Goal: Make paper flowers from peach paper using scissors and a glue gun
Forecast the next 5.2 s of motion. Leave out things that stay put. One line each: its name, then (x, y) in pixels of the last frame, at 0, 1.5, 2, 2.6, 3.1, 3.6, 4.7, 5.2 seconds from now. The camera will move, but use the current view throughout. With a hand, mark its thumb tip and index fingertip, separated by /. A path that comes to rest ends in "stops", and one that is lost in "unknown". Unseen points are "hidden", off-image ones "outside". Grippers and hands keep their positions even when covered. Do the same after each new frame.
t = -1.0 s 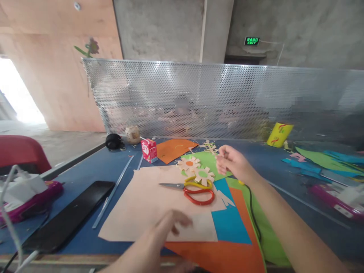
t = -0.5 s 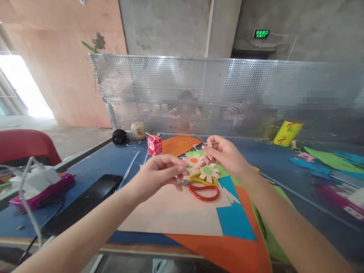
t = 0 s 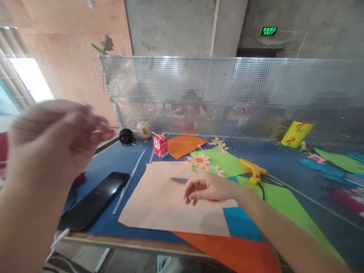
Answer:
red and yellow handled scissors: (185, 181) (185, 181) (185, 181) (185, 181) (185, 181) (185, 181) (195, 179) (194, 178)
peach paper flower with green center: (214, 171) (214, 171) (214, 171) (214, 171) (214, 171) (214, 171) (203, 163) (201, 162)
left hand: (97, 110)/(109, 114) (179, 173)/(182, 173) unknown
right hand: (188, 198)/(185, 199) (207, 187)/(207, 184) (206, 183)/(206, 182) (208, 166)/(205, 167) (220, 154)/(217, 156) (204, 190)/(201, 178) (207, 167)/(204, 161) (206, 162)/(207, 159)

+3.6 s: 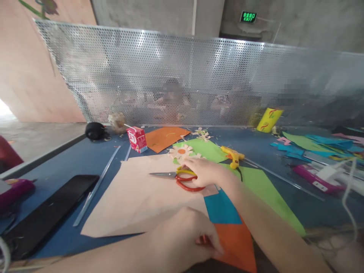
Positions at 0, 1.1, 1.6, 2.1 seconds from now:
peach paper flower with green center: (193, 158) (183, 155) (183, 154) (192, 145)
right hand: (185, 183)/(182, 171) (188, 159)/(186, 153) (189, 154)/(190, 151) (196, 145)/(196, 138)

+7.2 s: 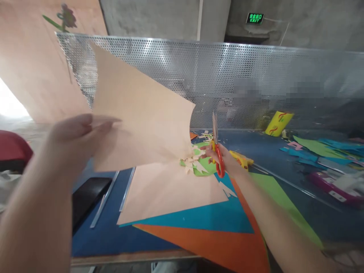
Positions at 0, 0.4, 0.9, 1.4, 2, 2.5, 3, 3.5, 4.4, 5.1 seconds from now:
red and yellow handled scissors: (217, 149) (220, 147) (209, 156) (202, 163) (207, 161) (206, 160) (201, 162) (208, 168) (207, 179) (207, 179)
peach paper sheet: (175, 152) (180, 136) (175, 140) (156, 130) (163, 134) (167, 137) (165, 134) (141, 110) (158, 115) (156, 115)
right hand: (205, 149)/(208, 150) (207, 146)/(208, 149) (196, 160)/(201, 159) (187, 169)/(195, 167) (187, 168)/(198, 167) (189, 167)/(200, 164) (190, 169)/(196, 167) (203, 170)/(205, 175) (204, 185)/(201, 185) (202, 186)/(201, 187)

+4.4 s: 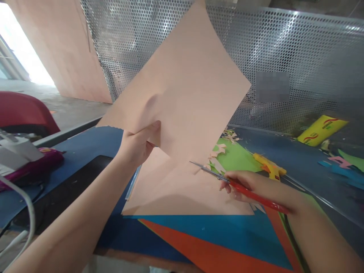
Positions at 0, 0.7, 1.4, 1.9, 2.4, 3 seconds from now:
peach paper sheet: (185, 91) (182, 90) (183, 90) (177, 90) (176, 88) (180, 92)
left hand: (160, 120)/(143, 96) (160, 121)/(138, 95) (161, 121)/(139, 94) (161, 119)/(133, 89) (160, 121)/(137, 90) (160, 121)/(137, 92)
right hand: (228, 190)/(221, 188) (226, 190)/(222, 190) (226, 185)/(224, 190) (225, 194)/(222, 190) (224, 192)/(230, 192) (226, 186)/(223, 190)

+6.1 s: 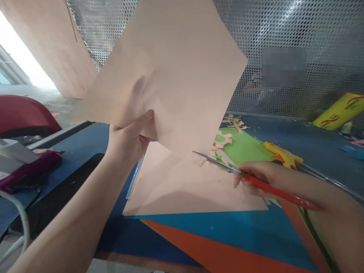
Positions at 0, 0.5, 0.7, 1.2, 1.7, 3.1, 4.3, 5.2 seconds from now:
peach paper sheet: (173, 76) (172, 72) (172, 71) (181, 79) (179, 80) (186, 86) (184, 88) (188, 90)
left hand: (155, 111)/(121, 73) (155, 111)/(137, 81) (154, 111)/(135, 82) (162, 112)/(148, 90) (165, 113)/(145, 87) (171, 119)/(156, 92) (174, 121)/(156, 94) (175, 123)/(159, 96)

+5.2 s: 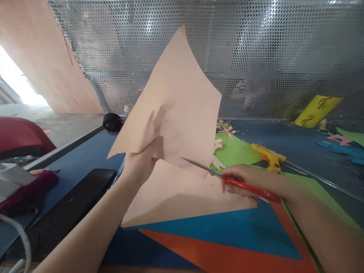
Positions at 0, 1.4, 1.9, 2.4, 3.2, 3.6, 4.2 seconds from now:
peach paper sheet: (175, 108) (179, 113) (182, 116) (183, 118) (188, 120) stops
left hand: (165, 136)/(151, 113) (169, 137)/(160, 123) (170, 139)/(162, 124) (171, 139)/(160, 122) (172, 141)/(164, 127) (171, 142)/(165, 133) (172, 143)/(169, 135)
right hand: (218, 190)/(228, 192) (218, 187)/(227, 194) (218, 187)/(227, 195) (218, 183)/(226, 196) (216, 184)/(226, 195) (217, 185)/(226, 195) (217, 177)/(225, 195)

